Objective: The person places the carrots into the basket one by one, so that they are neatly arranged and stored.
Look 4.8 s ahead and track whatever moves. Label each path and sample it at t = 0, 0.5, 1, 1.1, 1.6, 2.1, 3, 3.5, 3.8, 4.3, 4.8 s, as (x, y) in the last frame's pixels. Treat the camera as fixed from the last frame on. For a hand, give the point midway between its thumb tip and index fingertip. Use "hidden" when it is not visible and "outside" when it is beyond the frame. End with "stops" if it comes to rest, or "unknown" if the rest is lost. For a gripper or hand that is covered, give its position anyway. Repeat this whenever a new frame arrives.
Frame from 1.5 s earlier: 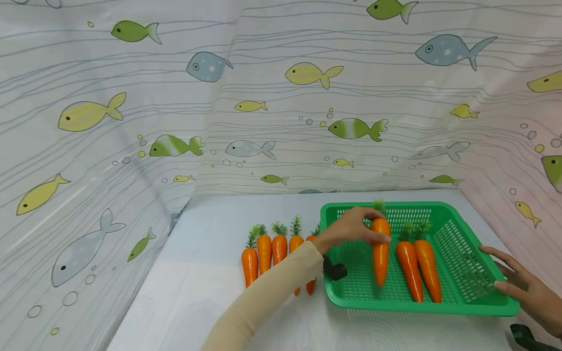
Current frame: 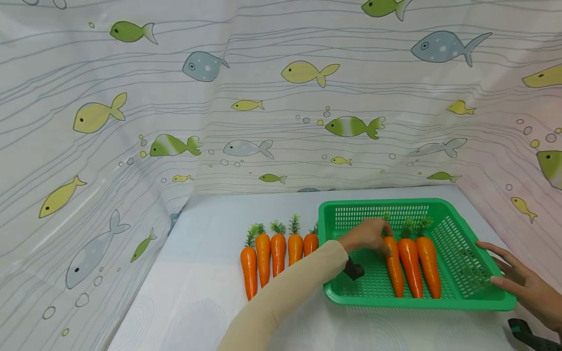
left hand: (389, 246) (383, 225) (359, 219) (350, 219) (308, 220) (279, 224) (249, 239) (245, 245) (245, 249) (249, 254) (249, 256)

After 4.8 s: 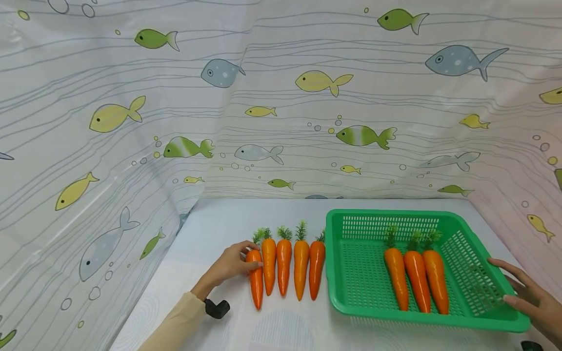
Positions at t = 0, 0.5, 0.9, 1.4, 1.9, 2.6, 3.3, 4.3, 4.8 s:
orange toy carrot: (256, 277) (254, 270) (253, 257) (259, 251) (267, 246) (284, 239) (307, 237) (346, 246) (365, 254)
left hand: (256, 260) (253, 251) (249, 238) (255, 231) (265, 226) (283, 221) (305, 216) (347, 224) (366, 233)

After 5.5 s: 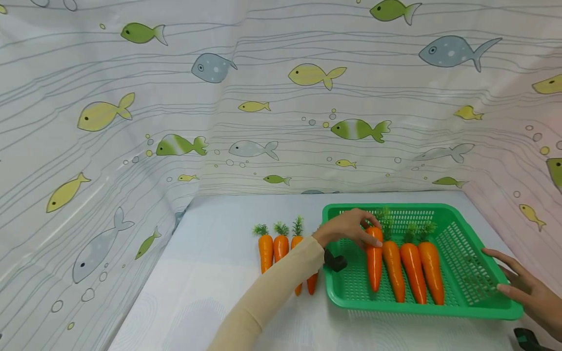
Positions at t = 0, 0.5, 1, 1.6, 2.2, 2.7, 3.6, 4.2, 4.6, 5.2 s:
left hand: (377, 240) (377, 244) (375, 247) (374, 235) (351, 221) (330, 223) (277, 233) (261, 239) (263, 241) (266, 244)

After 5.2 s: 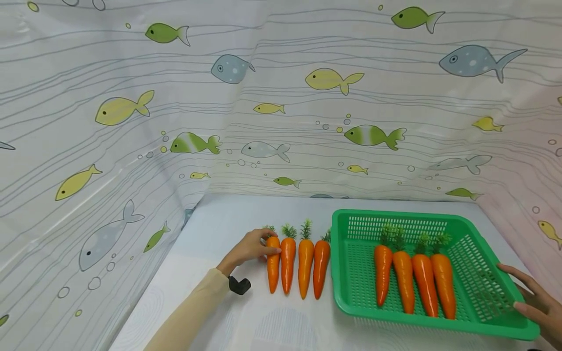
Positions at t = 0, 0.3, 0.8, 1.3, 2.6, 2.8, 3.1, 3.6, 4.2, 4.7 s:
orange toy carrot: (273, 263) (273, 263) (273, 262) (280, 255) (337, 249) (347, 250) (360, 253) (370, 260) (372, 267) (371, 271)
left hand: (274, 245) (273, 245) (272, 240) (279, 233) (335, 225) (345, 226) (359, 230) (371, 237) (376, 247) (371, 255)

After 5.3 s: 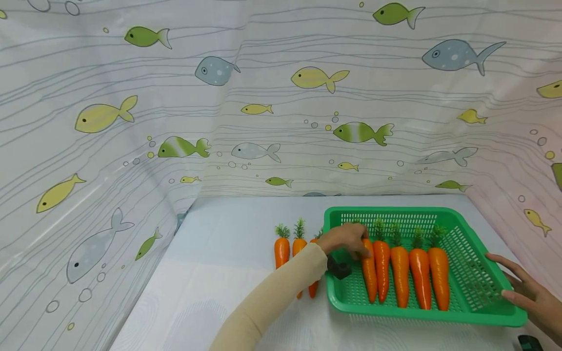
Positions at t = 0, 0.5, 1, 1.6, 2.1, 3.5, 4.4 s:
left hand: (366, 250) (364, 236) (343, 225) (306, 226) (285, 232) (283, 249) (278, 244)

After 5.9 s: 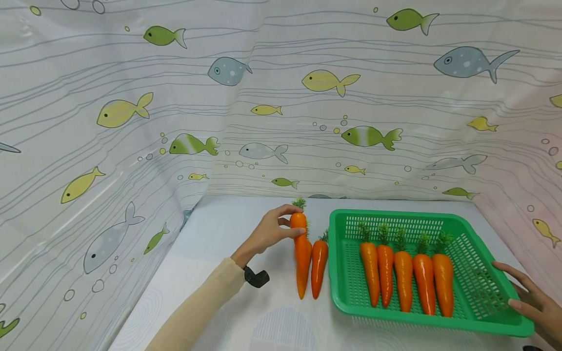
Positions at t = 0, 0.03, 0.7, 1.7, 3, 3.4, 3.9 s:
orange toy carrot: (300, 241) (301, 241) (320, 240) (369, 249) (443, 275) (450, 281) (460, 283)
left hand: (298, 223) (299, 223) (319, 219) (371, 229) (447, 257) (453, 262) (453, 261)

